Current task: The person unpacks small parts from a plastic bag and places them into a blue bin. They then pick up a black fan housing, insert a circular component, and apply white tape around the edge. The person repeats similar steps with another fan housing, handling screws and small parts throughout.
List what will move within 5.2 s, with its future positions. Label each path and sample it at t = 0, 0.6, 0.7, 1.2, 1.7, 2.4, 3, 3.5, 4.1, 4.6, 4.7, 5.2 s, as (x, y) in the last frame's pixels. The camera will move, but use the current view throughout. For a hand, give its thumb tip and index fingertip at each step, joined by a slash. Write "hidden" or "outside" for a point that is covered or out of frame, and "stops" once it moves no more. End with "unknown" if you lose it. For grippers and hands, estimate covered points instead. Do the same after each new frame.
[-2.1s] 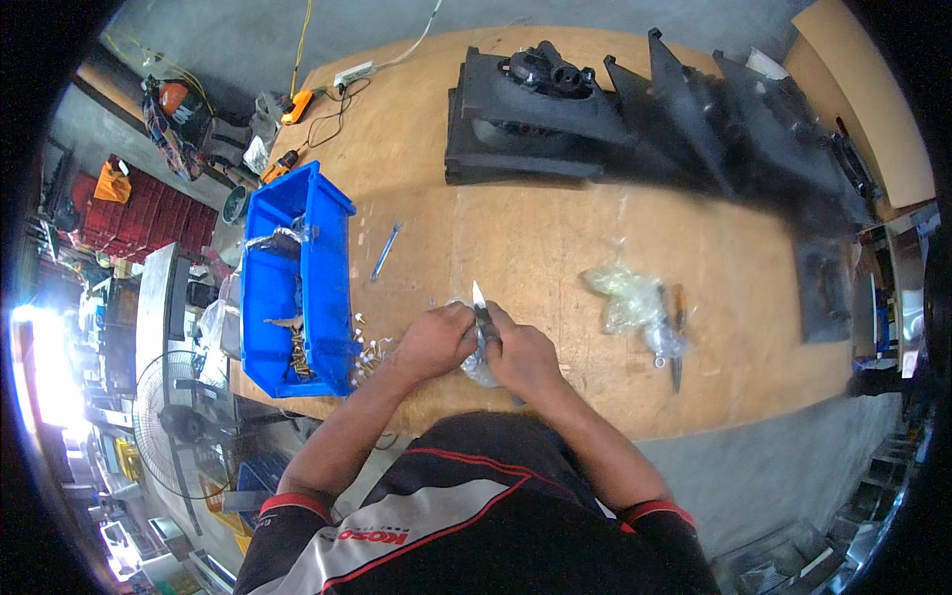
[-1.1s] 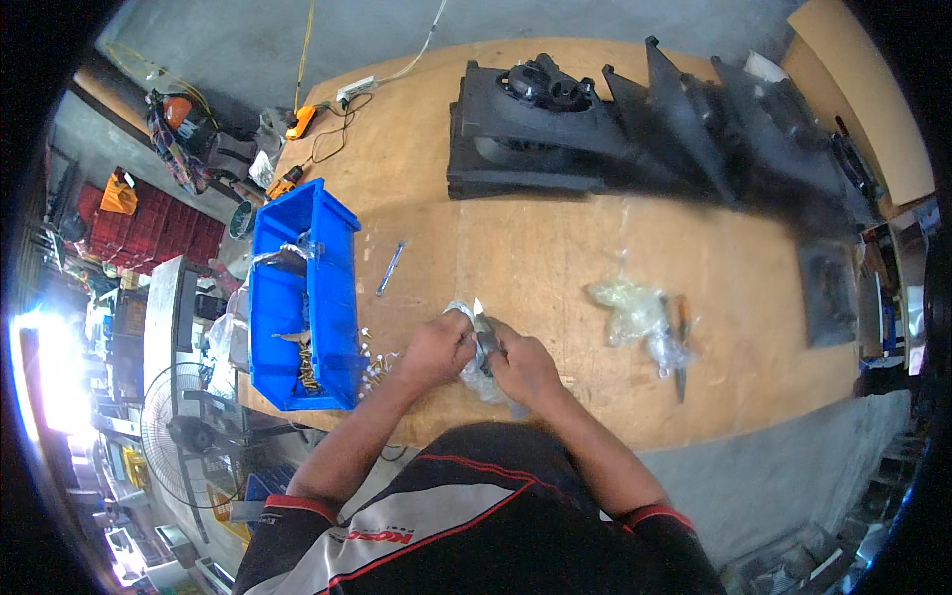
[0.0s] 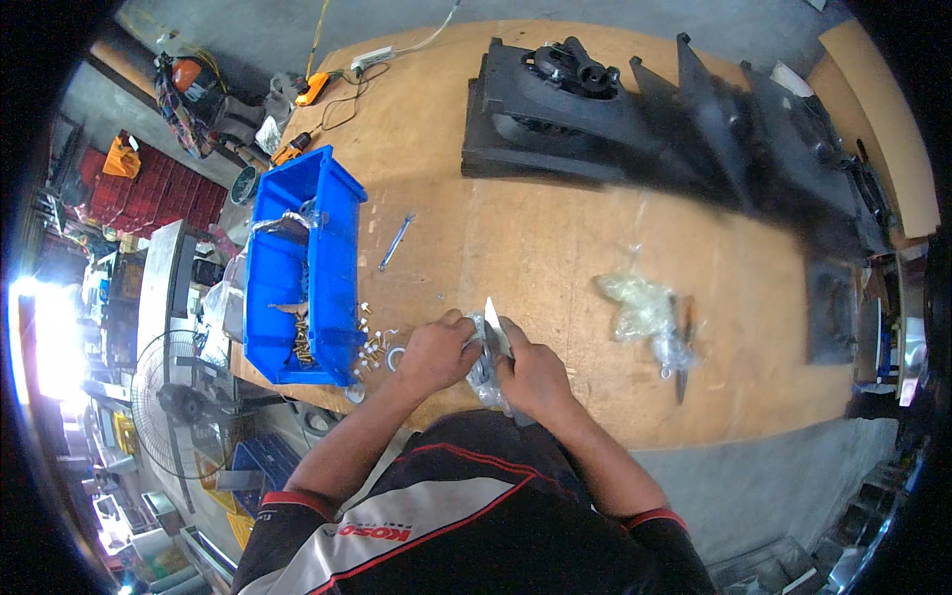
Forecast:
steel knife: (498, 333) (481, 299) (480, 294) (490, 321) (482, 314) (500, 323) (548, 386) (535, 380) (552, 382) (550, 378) (554, 383) (597, 387)
clear plastic bag of metal washers: (483, 375) (481, 373) (481, 371) (479, 348) (472, 355) (484, 348) (503, 347) (505, 360) (516, 367) (513, 371) (514, 370) (520, 357)
left hand: (477, 345)/(465, 336) (474, 337)/(471, 326) (474, 336)/(470, 325) (472, 320)/(466, 311) (466, 322)/(458, 300) (485, 317)/(478, 305) (491, 312)/(488, 302) (504, 328)/(499, 319) (520, 331)/(512, 323) (515, 333)/(509, 325) stops
right hand: (501, 361)/(507, 320) (486, 342)/(494, 297) (485, 336)/(493, 292) (498, 338)/(501, 298) (490, 332)/(491, 294) (504, 354)/(513, 310) (534, 355)/(521, 331) (533, 350)/(514, 339) (537, 369)/(524, 347) (530, 358)/(521, 352) (531, 360)/(521, 352) (567, 344)/(569, 307)

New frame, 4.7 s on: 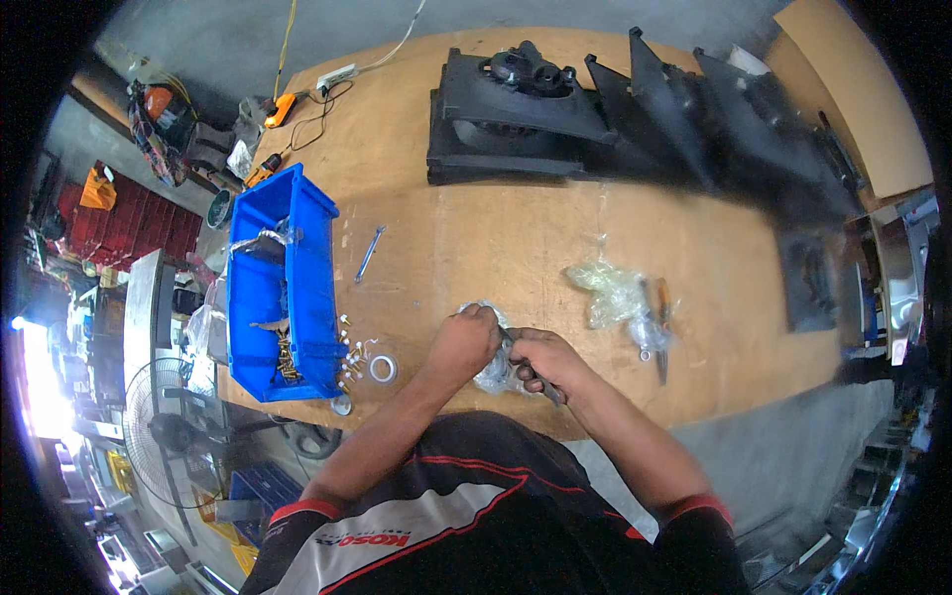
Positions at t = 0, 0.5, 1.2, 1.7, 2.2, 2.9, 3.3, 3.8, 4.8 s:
steel knife: (535, 375) (579, 375) (541, 328) stops
clear plastic bag of metal washers: (495, 366) (501, 353) (467, 352) (317, 222) (260, 169) (265, 183) stops
left hand: (494, 330)/(486, 323) (491, 333)/(486, 325) (459, 325)/(449, 297) (310, 203)/(300, 176) (263, 205)/(252, 176) (270, 211)/(263, 189) (273, 206)/(267, 190) (277, 208)/(271, 199) (261, 206)/(247, 189)
right hand: (511, 353)/(500, 346) (545, 334)/(544, 300) (467, 322)/(476, 307) (312, 195)/(318, 178) (290, 184)/(280, 168) (298, 198)/(288, 165) (292, 199)/(281, 177) (298, 198)/(295, 187) (290, 190)/(296, 190)

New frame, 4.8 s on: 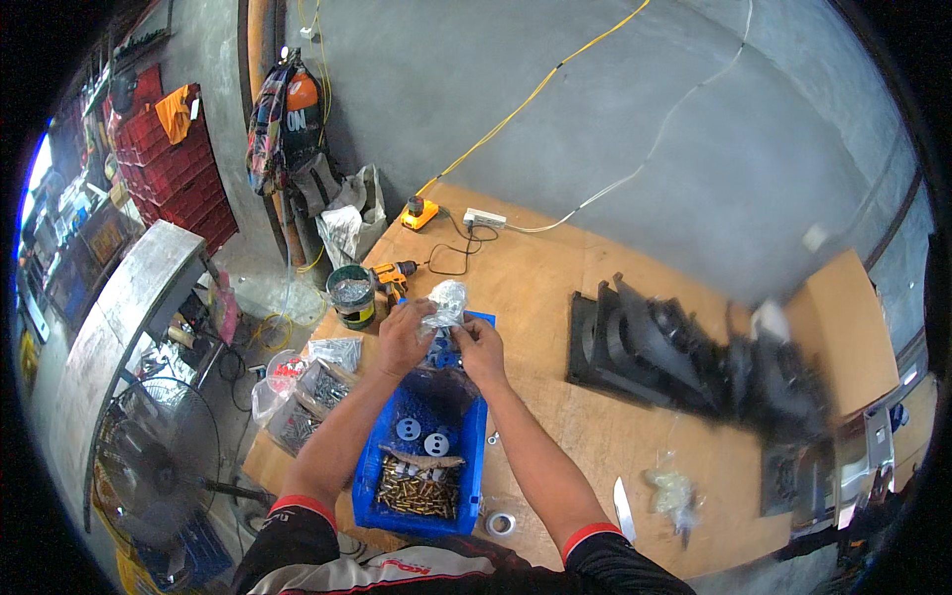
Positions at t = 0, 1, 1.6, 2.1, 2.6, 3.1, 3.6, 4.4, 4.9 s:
clear plastic bag of metal washers: (445, 308) (439, 316) (438, 326) (444, 323) (445, 320) (450, 322) (448, 326) (445, 336) (432, 321)
left hand: (433, 334)/(431, 310) (423, 340)/(430, 320) (424, 337)/(427, 321) (427, 343)/(432, 319) (429, 334)/(425, 304) (426, 346)/(443, 320) (428, 348)/(432, 333) (443, 365)/(431, 303) (415, 290)/(414, 286)
right hand: (453, 330)/(456, 332) (449, 340)/(463, 300) (447, 343)/(454, 308) (460, 324)/(463, 304) (449, 320)/(452, 304) (462, 313)/(462, 298) (457, 322)/(454, 314) (450, 320)/(452, 311) (442, 329)/(453, 308)

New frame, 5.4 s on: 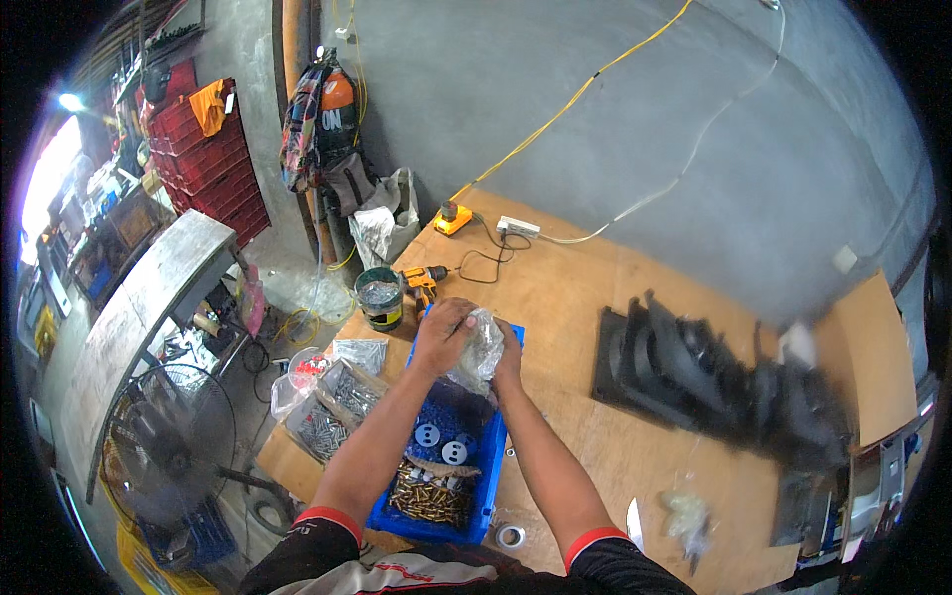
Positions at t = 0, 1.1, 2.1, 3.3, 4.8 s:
clear plastic bag of metal washers: (478, 350) (444, 331) (404, 316) (412, 327) (428, 318)
left hand: (471, 320)/(473, 309) (416, 297)/(428, 293) (362, 296)/(381, 280) (361, 298)/(380, 289) (374, 296)/(390, 278)
right hand: (474, 334)/(482, 317) (461, 340)/(469, 325) (475, 345)/(474, 326) (470, 366)/(470, 345) (461, 443)/(455, 428)

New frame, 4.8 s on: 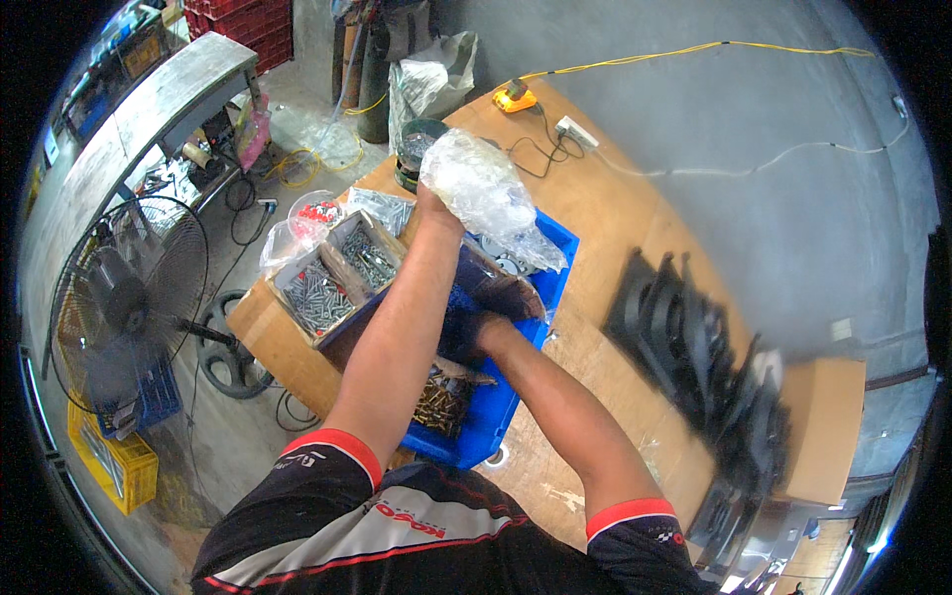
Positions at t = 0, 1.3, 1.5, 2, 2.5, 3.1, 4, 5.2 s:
clear plastic bag of metal washers: (485, 193) (495, 197) (494, 195) (474, 185) (464, 210) (623, 453) (601, 508) outside
crumpled yellowish plastic bag: (644, 481) (644, 481) (644, 481) (644, 481) (644, 481) (644, 481) (629, 470) outside
pair of round metal discs: hidden hidden hidden (515, 328) (528, 255) (528, 255) hidden hidden
left hand: (429, 149)/(457, 135) (449, 151)/(468, 137) (449, 149)/(470, 137) (419, 153)/(446, 138) (440, 164)/(466, 155) (590, 335)/(590, 321) (619, 473)/(627, 453) outside/(667, 587)
right hand: (457, 336)/(454, 317) (466, 332)/(468, 323) (468, 333)/(471, 323) (526, 305)/(529, 302) (511, 275)/(548, 217) (624, 460)/(646, 446) (612, 507)/(628, 486) outside/(646, 592)

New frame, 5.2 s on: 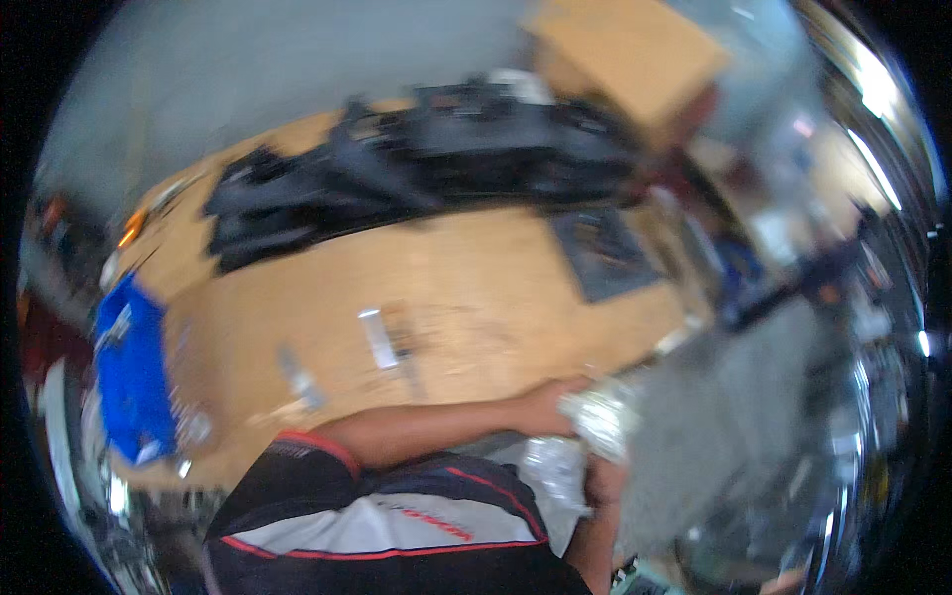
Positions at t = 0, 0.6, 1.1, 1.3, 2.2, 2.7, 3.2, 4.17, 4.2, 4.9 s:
clear plastic bag of metal washers: (556, 473) (682, 396) (747, 323) (741, 247) (646, 236) (651, 212) (658, 208) hidden hidden hidden
crumpled yellowish plastic bag: (601, 416) (708, 365) (753, 303) (743, 231) (645, 222) (652, 203) (659, 199) hidden hidden hidden
left hand: (577, 436)/(596, 395) (696, 378)/(700, 367) (701, 292)/(690, 280) (662, 294)/(651, 284) (657, 297)/(655, 297) (661, 298)/(657, 294) (661, 295)/(656, 292) (594, 413)/(577, 414) (582, 422)/(565, 425) (368, 445)/(356, 454)
right hand: (583, 444)/(593, 421) (681, 393)/(710, 365) (751, 306)/(754, 301) (746, 236)/(739, 227) (654, 235)/(650, 227) (657, 209)/(656, 208) (662, 209)/(660, 213) (614, 266)/(608, 240) (607, 263)/(602, 239) (488, 312)/(474, 290)

